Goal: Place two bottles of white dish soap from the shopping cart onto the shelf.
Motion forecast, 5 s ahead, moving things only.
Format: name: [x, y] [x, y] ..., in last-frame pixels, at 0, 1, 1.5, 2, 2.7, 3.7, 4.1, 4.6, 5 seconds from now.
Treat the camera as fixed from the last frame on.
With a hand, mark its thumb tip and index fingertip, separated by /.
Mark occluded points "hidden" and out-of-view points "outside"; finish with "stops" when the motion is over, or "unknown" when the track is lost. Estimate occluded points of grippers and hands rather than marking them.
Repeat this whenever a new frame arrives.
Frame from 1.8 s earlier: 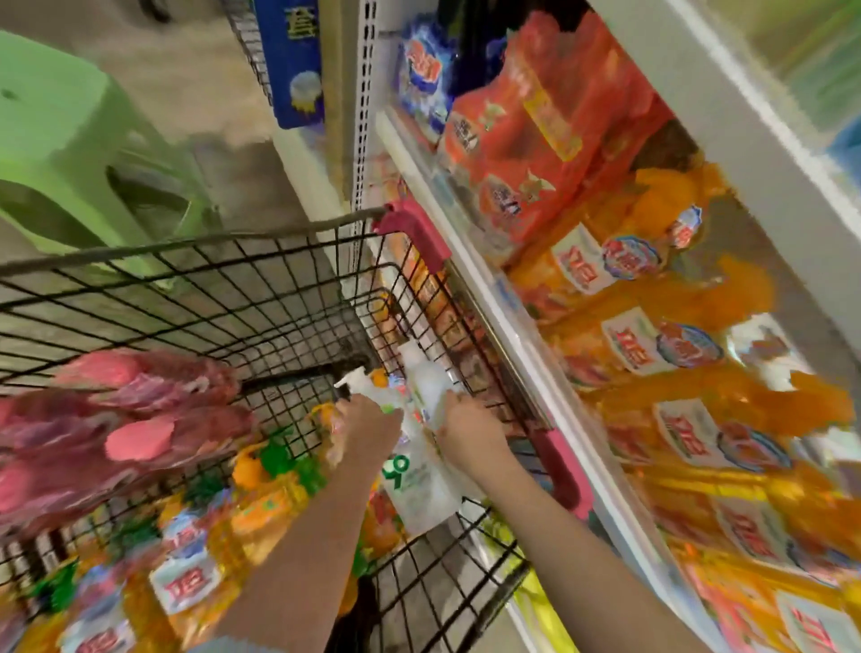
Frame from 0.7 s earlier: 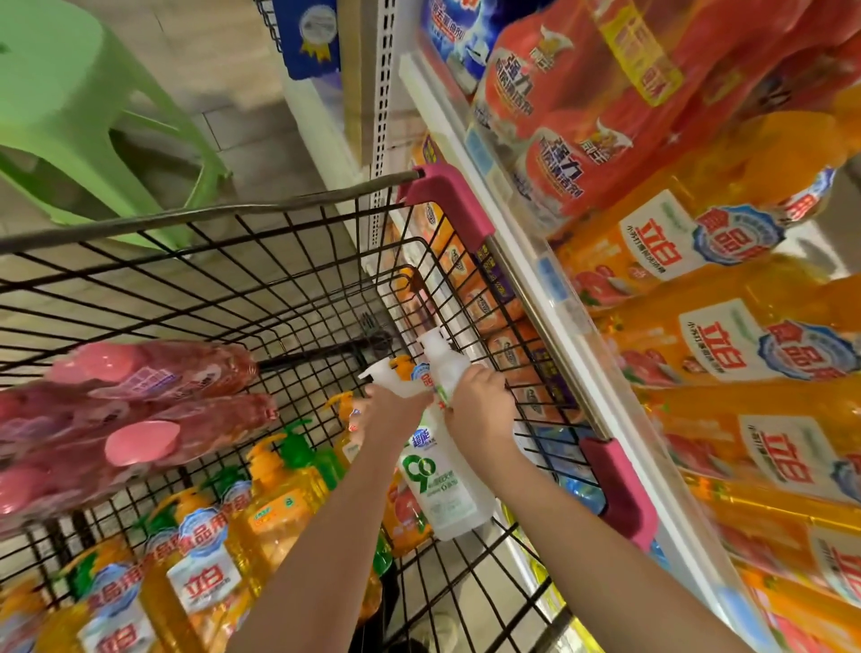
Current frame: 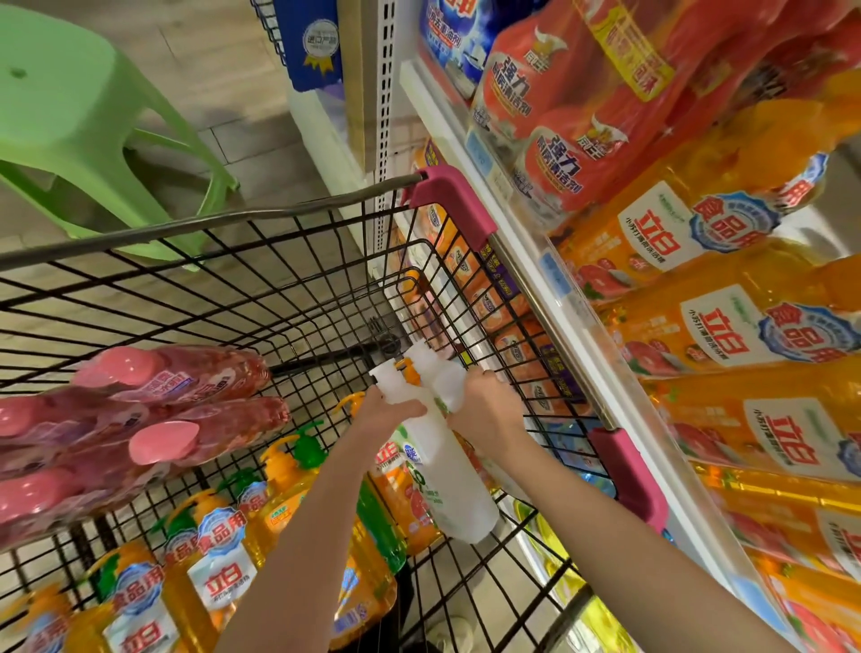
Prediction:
white dish soap bottle: [439, 460] [442, 490] hidden hidden hidden hidden hidden hidden hidden
white dish soap bottle: [455, 397] [598, 525] hidden hidden hidden hidden hidden hidden hidden
left hand: [429, 409]/[403, 393] [480, 459]/[410, 380] unknown
right hand: [446, 405]/[472, 382] [518, 476]/[558, 411] unknown

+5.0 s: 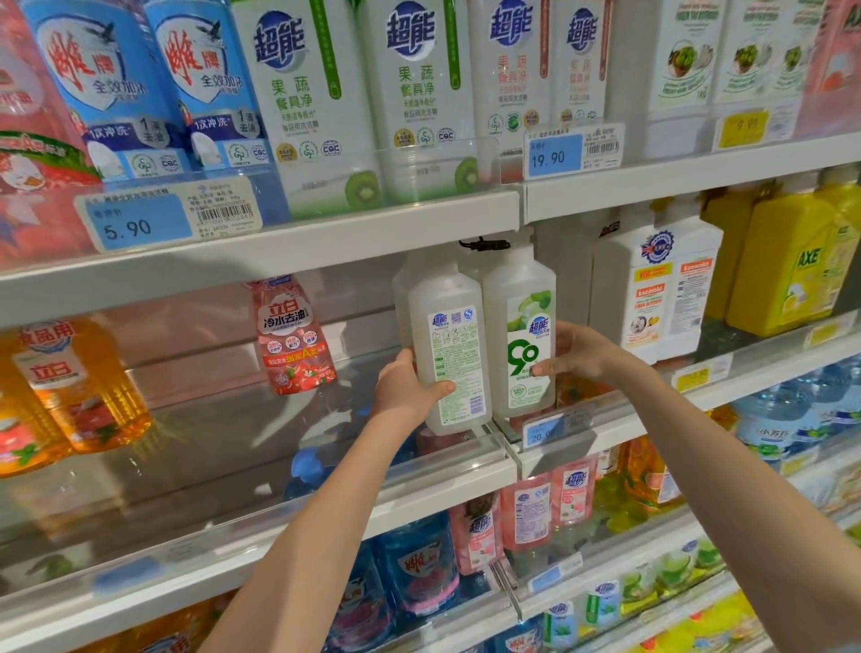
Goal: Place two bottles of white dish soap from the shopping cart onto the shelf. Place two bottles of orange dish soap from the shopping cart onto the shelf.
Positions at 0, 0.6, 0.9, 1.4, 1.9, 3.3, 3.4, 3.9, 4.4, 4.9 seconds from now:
white dish soap bottle: [519, 333] [522, 333] [524, 338] [522, 353] hidden hidden hidden hidden hidden hidden
left hand: [448, 384]/[429, 358] [446, 387]/[429, 369] [428, 417]/[423, 400] [267, 535]/[276, 517] outside unknown
right hand: [531, 375]/[525, 341] [526, 370]/[537, 349] [526, 395]/[542, 375] [362, 502]/[359, 489] outside unknown

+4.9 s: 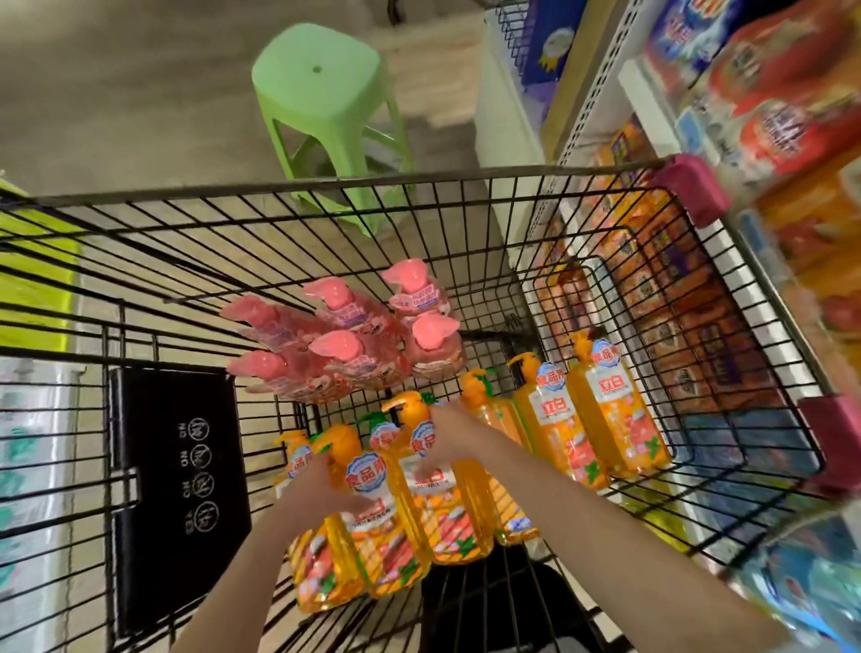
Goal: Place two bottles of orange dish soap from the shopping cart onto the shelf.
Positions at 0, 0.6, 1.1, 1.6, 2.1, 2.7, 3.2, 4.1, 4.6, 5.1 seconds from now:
orange dish soap pump bottle: [375, 518] [379, 549] [418, 572] hidden hidden hidden hidden hidden hidden hidden
orange dish soap pump bottle: [441, 487] [464, 526] [572, 517] hidden hidden hidden hidden hidden hidden hidden
left hand: [373, 503]/[347, 469] [397, 551]/[372, 521] [458, 576]/[423, 481] unknown
right hand: [406, 482]/[422, 430] [440, 532]/[457, 480] [522, 515]/[549, 402] unknown

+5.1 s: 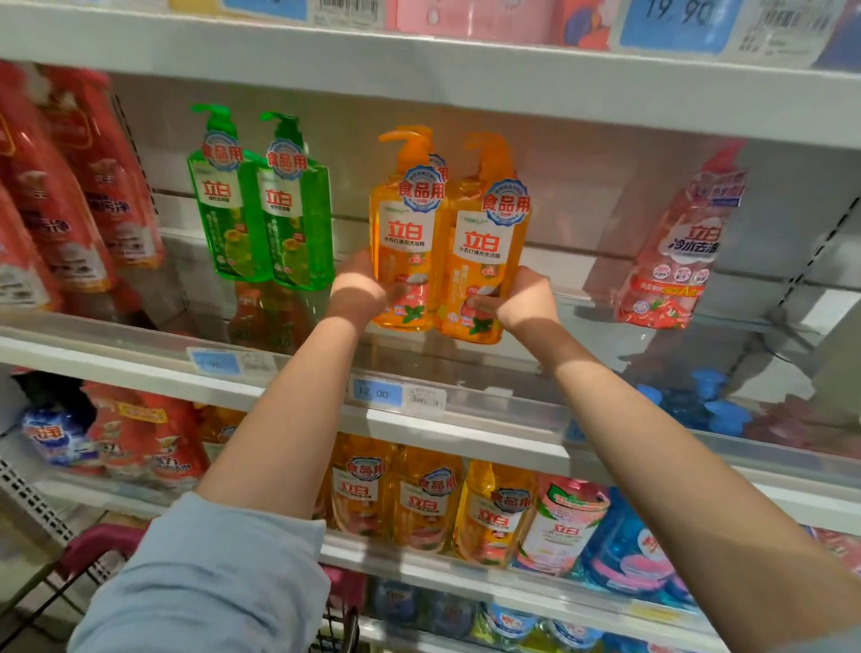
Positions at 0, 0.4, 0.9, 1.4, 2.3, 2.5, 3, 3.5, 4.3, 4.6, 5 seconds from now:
orange dish soap pump bottle: [406, 245] [411, 238] [411, 234] [429, 212] stops
orange dish soap pump bottle: [480, 256] [482, 249] [480, 244] [515, 205] stops
left hand: [411, 285]/[393, 260] [418, 282]/[392, 253] [418, 272]/[405, 258] [356, 275]/[352, 266] outside outside outside outside outside outside outside
right hand: [465, 299]/[486, 283] [464, 290]/[484, 274] [466, 290]/[492, 274] [440, 294]/[451, 282] outside outside outside outside outside outside outside

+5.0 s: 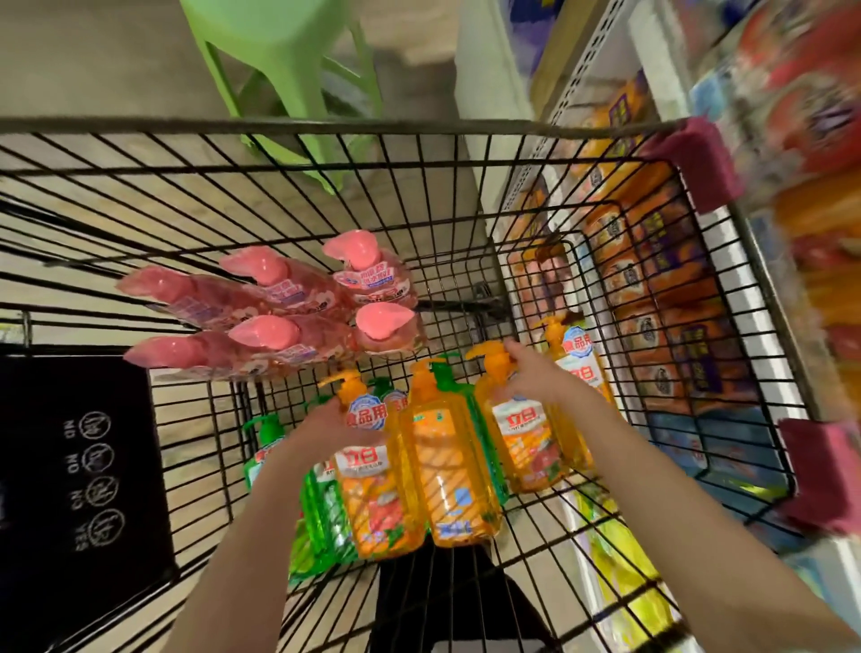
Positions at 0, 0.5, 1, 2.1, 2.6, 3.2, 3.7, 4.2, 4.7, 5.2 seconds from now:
orange dish soap pump bottle: [373, 474] [394, 533] outside hidden hidden hidden hidden hidden hidden hidden
orange dish soap pump bottle: [519, 424] [528, 453] [594, 470] hidden hidden hidden hidden hidden hidden hidden
left hand: [389, 440]/[360, 413] [403, 503]/[376, 475] [461, 575]/[441, 499] unknown
right hand: [488, 400]/[493, 360] [509, 467]/[512, 411] [571, 505]/[590, 453] unknown

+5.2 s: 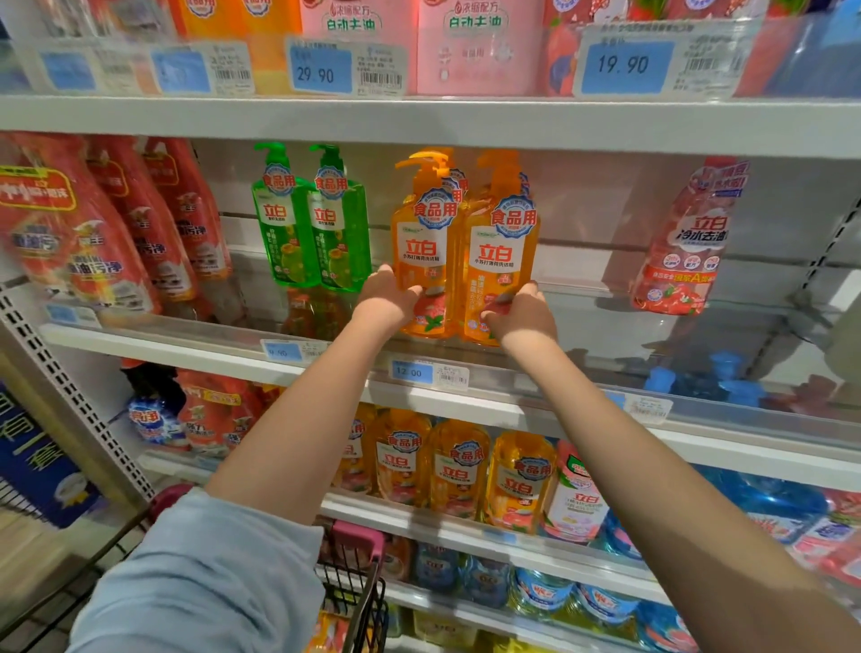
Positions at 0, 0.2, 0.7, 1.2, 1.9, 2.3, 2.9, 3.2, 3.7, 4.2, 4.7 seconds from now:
orange dish soap pump bottle: hidden hidden outside outside outside outside outside outside outside [136, 498] [320, 264]
orange dish soap pump bottle: [330, 633] [330, 633] [330, 633] [330, 633] outside outside outside outside [249, 615] [300, 438] [469, 260]
left hand: [419, 284]/[400, 276] [386, 308]/[384, 299] [215, 568]/[219, 559] outside outside outside outside outside outside [180, 535]/[102, 424] [329, 322]/[299, 184]
right hand: [482, 307]/[516, 290] [464, 324]/[483, 300] [275, 527]/[277, 528] outside/[286, 647] outside/[287, 618] outside/[273, 644] outside outside/[273, 649] [230, 642]/[239, 591] [284, 461]/[289, 385] [440, 293]/[471, 190]

